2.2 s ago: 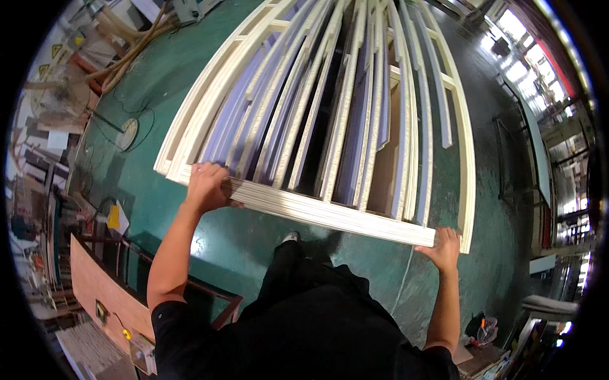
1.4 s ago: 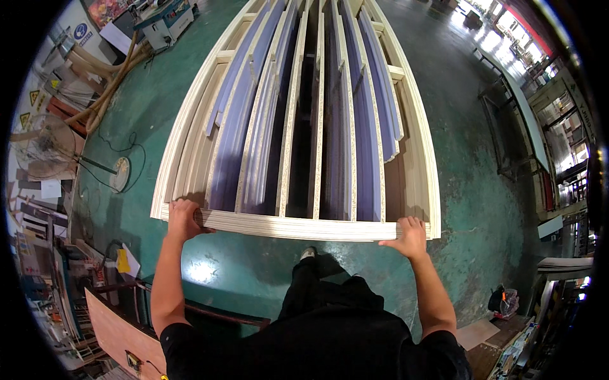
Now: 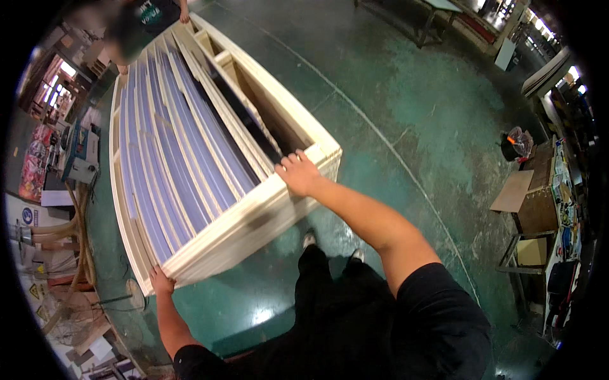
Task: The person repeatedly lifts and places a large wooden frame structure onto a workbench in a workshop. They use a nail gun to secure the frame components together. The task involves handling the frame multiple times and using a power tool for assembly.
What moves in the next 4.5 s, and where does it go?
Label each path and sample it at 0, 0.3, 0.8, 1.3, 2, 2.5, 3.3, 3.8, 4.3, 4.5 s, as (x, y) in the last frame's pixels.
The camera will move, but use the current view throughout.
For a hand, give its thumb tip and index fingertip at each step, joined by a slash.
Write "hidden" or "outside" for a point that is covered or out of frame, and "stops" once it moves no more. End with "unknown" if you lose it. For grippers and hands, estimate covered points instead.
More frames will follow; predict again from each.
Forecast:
slatted wooden frame: (190, 138) (193, 148) (203, 138) (228, 100) hidden hidden hidden hidden hidden hidden
left hand: (175, 279)/(156, 264) (171, 288)/(155, 272) (170, 290)/(154, 276) (299, 232)/(294, 221) (442, 272)/(441, 265) (532, 306)/(531, 305) (522, 348)/(522, 348) unknown
right hand: (289, 183)/(279, 167) (289, 203)/(277, 182) (282, 194)/(274, 185) (343, 252)/(342, 245) (464, 315)/(457, 318) (453, 361)/(450, 362) outside outside unknown

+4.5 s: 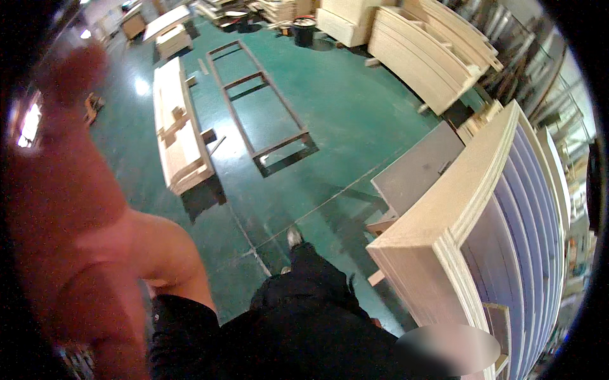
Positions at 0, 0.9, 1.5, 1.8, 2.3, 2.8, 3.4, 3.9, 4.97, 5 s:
slatted wooden frame: (528, 247) (528, 247) (526, 242) (528, 239) (534, 244) (527, 258) (532, 248) (546, 258) (524, 370) (522, 373)
left hand: (99, 170)/(97, 138) (453, 10)/(462, 0) (500, 115)/(519, 125) (498, 123)/(512, 128) (508, 125)/(513, 131) (498, 124)/(515, 131) (503, 126)/(519, 132) (510, 138)/(524, 143) (544, 269)/(551, 277) (544, 274)/(551, 281)
right hand: (358, 308)/(360, 311) (337, 191)/(335, 197) (474, 171)/(496, 188) (460, 169)/(480, 192) (460, 169)/(479, 193) (461, 163)/(478, 191) (472, 158)/(487, 181) (482, 173)/(498, 197) (499, 347)/(497, 369) (498, 351)/(496, 373)

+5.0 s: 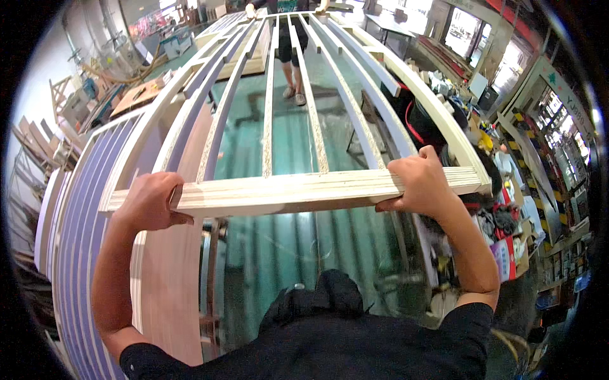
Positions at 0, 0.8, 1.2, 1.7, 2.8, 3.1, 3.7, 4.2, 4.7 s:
slatted wooden frame: (288, 74) (291, 29) (284, 23) (274, 20) (250, 22) (238, 26) (227, 28) stops
left hand: (186, 220)/(178, 190) (238, 89)/(233, 75) (246, 71)/(244, 63) (249, 54)/(246, 49) (235, 44)/(233, 41) (225, 47)/(224, 45) (207, 56)/(207, 53) stops
right hand: (377, 211)/(396, 174) (344, 85)/(350, 69) (321, 64)/(327, 54) (301, 48)/(306, 41) (269, 38)/(274, 34) (259, 40)/(263, 36) (240, 46)/(244, 42) stops

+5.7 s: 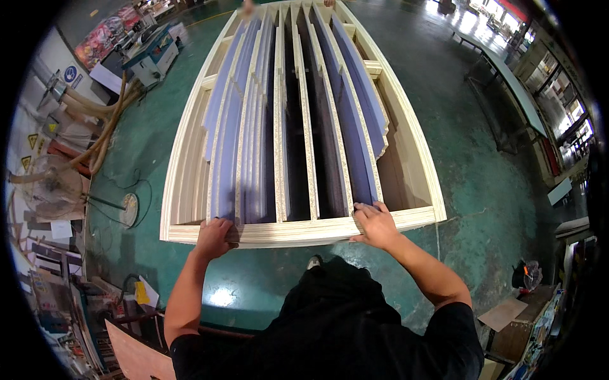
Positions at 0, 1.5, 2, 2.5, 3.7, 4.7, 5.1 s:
left hand: (236, 247)/(231, 227) (382, 314)/(387, 310) (455, 360)/(455, 360) outside unknown
right hand: (352, 238)/(358, 213) (421, 372)/(421, 371) outside outside unknown

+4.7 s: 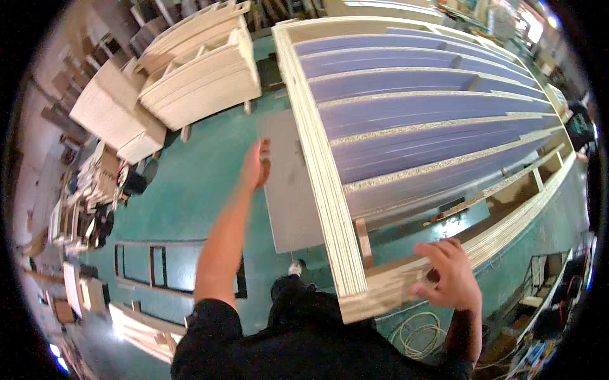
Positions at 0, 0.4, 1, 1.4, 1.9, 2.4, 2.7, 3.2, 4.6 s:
slatted wooden frame: (447, 109) (426, 124) (449, 110) (453, 105) (477, 124) (524, 160) (512, 164) (507, 157) (505, 155)
left hand: (261, 150)/(263, 142) (277, 69)/(298, 44) (277, 60)/(289, 53) (278, 57)/(291, 51) (291, 55)/(306, 48) (338, 80)/(359, 72) (347, 86)/(366, 80) (346, 98)/(367, 92) (344, 90)/(367, 84)
right hand: (405, 294)/(418, 249) (317, 295)/(369, 265) (331, 270)/(361, 261) (332, 268)/(363, 260) (339, 293)/(372, 289) (416, 366)/(447, 361) (420, 360)/(452, 354) (420, 354)/(447, 350) (421, 358)/(453, 350)

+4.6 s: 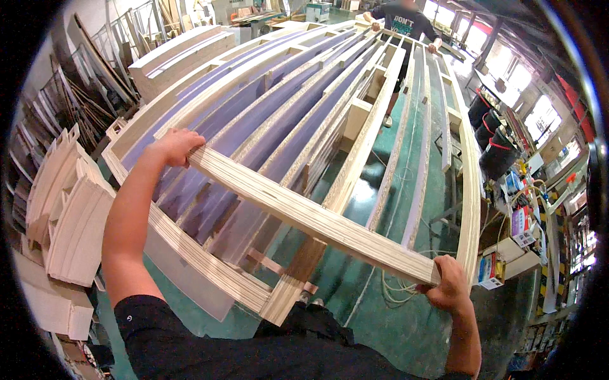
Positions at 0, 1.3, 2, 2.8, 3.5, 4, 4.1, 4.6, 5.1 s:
slatted wooden frame: (347, 109) (325, 113) (322, 113) (299, 100) stops
left hand: (186, 167)/(199, 149) (168, 163)/(185, 142) (169, 172)/(184, 156) (374, 354)/(379, 345) (375, 289)/(373, 290) (454, 191)/(453, 189) (456, 185)/(455, 181) (434, 212)/(421, 202) (438, 209)/(425, 198)
right hand: (418, 291)/(433, 265) (410, 296)/(430, 266) (393, 298)/(407, 274) (493, 334)/(509, 344) (491, 208)/(493, 202) (434, 228)/(432, 228) (433, 224)/(431, 224) (424, 216)/(424, 216) (416, 233)/(414, 233)

